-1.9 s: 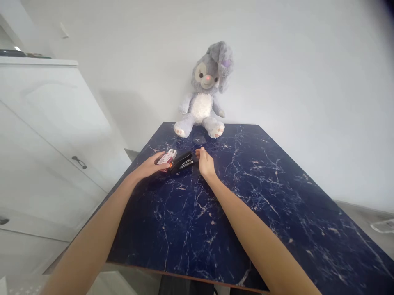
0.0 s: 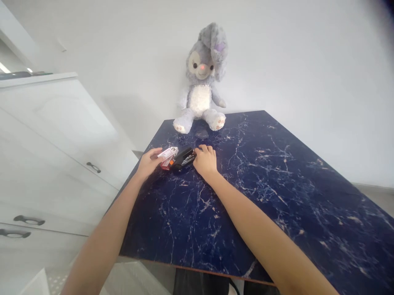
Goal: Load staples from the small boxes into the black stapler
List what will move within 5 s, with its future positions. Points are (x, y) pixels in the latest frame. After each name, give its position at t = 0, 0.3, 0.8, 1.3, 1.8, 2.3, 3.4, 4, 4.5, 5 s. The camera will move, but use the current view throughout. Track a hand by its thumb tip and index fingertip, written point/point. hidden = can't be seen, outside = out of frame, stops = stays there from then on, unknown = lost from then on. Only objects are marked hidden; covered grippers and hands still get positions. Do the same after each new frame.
red and white staple box: (166, 162) (166, 162) (166, 162) (169, 149) (176, 155) (180, 156) (189, 155) (188, 156) (186, 156) (184, 156)
red and white staple box: (165, 153) (158, 159) (159, 160) hidden hidden hidden (165, 159) stops
left hand: (165, 157)/(163, 150) (158, 157)/(158, 156) (168, 160)/(165, 161) (166, 153)/(168, 145) (171, 157)/(172, 151) (175, 159)/(176, 152) (185, 162)/(184, 156) (184, 163)/(183, 157) stops
right hand: (198, 157)/(194, 154) (199, 154)/(196, 150) (207, 147)/(204, 146) (199, 148)/(197, 144) (190, 151)/(185, 148) (189, 151)/(189, 148) (196, 144)/(199, 148) (195, 144)/(197, 150) (194, 148)/(192, 151) (192, 148)/(192, 145)

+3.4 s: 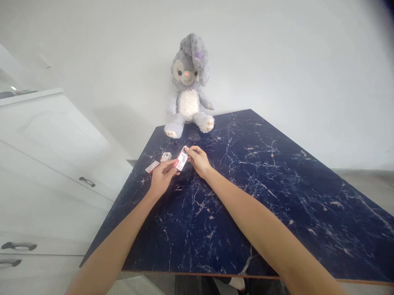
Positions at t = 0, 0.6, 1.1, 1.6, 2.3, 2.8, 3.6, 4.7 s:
red and white staple box: (181, 160) (180, 160) (178, 160) (176, 161) (165, 163) (153, 170) (153, 169) (154, 181)
left hand: (177, 167)/(176, 161) (177, 168)/(175, 162) (175, 168)/(174, 164) (174, 167)/(173, 161) (169, 167)/(162, 154) (149, 161)/(155, 158) (153, 170)/(159, 162) (155, 167)/(155, 175)
right hand: (186, 148)/(190, 151) (185, 149)/(188, 154) (185, 152)/(184, 155) (183, 152)/(183, 149) (194, 149)/(190, 148) (194, 159)/(195, 149) (188, 161)/(187, 151) (185, 165)/(184, 149)

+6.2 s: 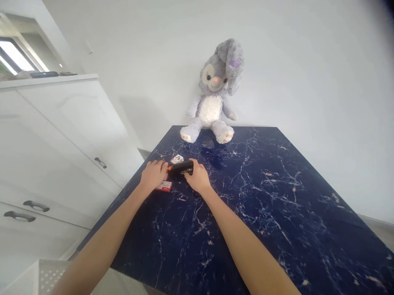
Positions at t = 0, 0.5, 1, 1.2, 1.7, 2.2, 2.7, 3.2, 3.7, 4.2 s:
black stapler with orange button: (181, 168) (177, 174) (174, 180) (176, 181) (220, 244) (232, 229) (238, 253) stops
red and white staple box: (164, 187) (164, 187) (164, 187) (164, 187) (187, 230) (185, 215) (185, 217) (201, 220) (200, 228) (200, 228)
red and white staple box: hidden (158, 192) (188, 182) (188, 183) (216, 225) (217, 225) (217, 225) (221, 224) (224, 218) (216, 204)
red and white staple box: (164, 174) (163, 175) hidden hidden hidden (195, 201) (209, 197) (209, 197) (209, 197) hidden
small white box with black picture: (177, 160) (177, 160) (177, 160) (178, 160) (220, 196) (231, 204) (231, 204) (231, 204) (231, 204) hidden
left hand: (167, 165)/(167, 165) (159, 189)/(160, 169) (168, 170)/(166, 162) (173, 169)/(176, 162) (212, 211)/(218, 195) (198, 188)/(200, 181) (188, 210)/(199, 187) (195, 218)/(205, 187) (206, 201)/(211, 195) (206, 203)/(213, 194)
right hand: (189, 173)/(190, 160) (192, 172)/(194, 158) (191, 182)/(191, 167) (188, 182)/(188, 171) (228, 213)/(221, 202) (227, 207)/(229, 201) (246, 210)/(241, 205) (225, 231)/(223, 227) (224, 231)/(227, 220) (225, 220)/(225, 200)

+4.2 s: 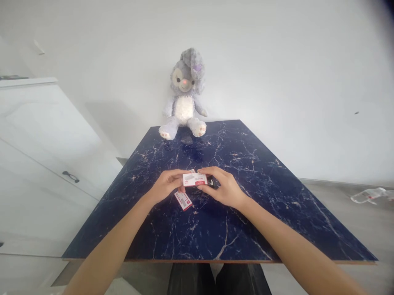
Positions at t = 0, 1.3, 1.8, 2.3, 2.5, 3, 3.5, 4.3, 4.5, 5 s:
red and white staple box: (195, 179) (185, 174) (187, 171) (191, 178) (192, 180) stops
left hand: (186, 181)/(192, 174) (180, 170)/(184, 170) (182, 172)/(182, 168) (194, 184)/(194, 176) (194, 186)/(195, 175) (189, 189)/(195, 174) (185, 187)/(194, 173) (187, 186)/(193, 174) (187, 188)/(193, 174) (186, 191)/(189, 179)
right hand: (202, 187)/(199, 173) (204, 181)/(204, 182) (216, 169)/(207, 166) (207, 176)/(201, 172) (204, 177)/(201, 172) (206, 174)/(204, 172) (209, 172)/(207, 171) (206, 172)/(205, 172) (207, 171)/(206, 171) (205, 175)/(204, 175)

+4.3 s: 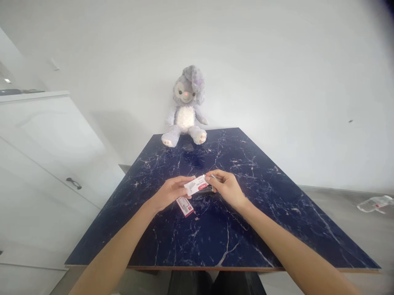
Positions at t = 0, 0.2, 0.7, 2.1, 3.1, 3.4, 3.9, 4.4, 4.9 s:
black stapler with orange button: (205, 191) (205, 191) (205, 191) (200, 188) (196, 184) stops
red and white staple box: (196, 185) (197, 185) (195, 187) (202, 200) stops
silver strip of staples: (214, 178) (215, 176) (214, 180) (223, 167) (232, 169) (220, 179) (213, 184) (213, 185) (216, 184)
right hand: (207, 178)/(206, 177) (208, 176)/(206, 176) (205, 180)/(205, 180) (221, 167)/(217, 163) (230, 171)/(225, 167) (217, 181)/(216, 181) (216, 185)/(217, 187) (217, 184)/(216, 183) (216, 185)/(213, 184)

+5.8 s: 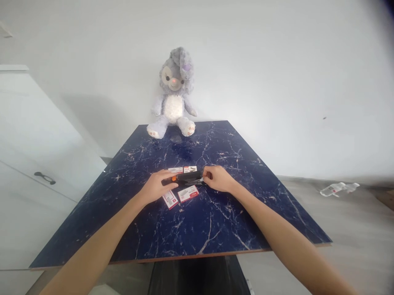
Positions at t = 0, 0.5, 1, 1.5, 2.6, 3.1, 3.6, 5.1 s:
black stapler with orange button: (185, 179) (188, 174) (206, 182) stops
red and white staple box: (188, 193) (188, 193) (188, 193) (188, 193) (215, 217) (209, 220) (216, 232) (198, 191)
red and white staple box: (176, 170) (176, 170) (179, 174) (187, 179) (195, 202) (196, 195) (197, 195) hidden
left hand: (178, 183)/(180, 176) (181, 183)/(179, 167) (173, 177)/(175, 171) (181, 183)/(186, 178) (210, 232)/(210, 223) (201, 214)/(204, 198) (207, 250)/(221, 240) (205, 204)/(203, 179)
right hand: (208, 178)/(206, 179) (206, 172)/(204, 171) (208, 170)/(205, 162) (207, 168)/(206, 155) (207, 172)/(202, 163) (208, 172)/(202, 165) (207, 172)/(200, 167) (208, 172)/(203, 175)

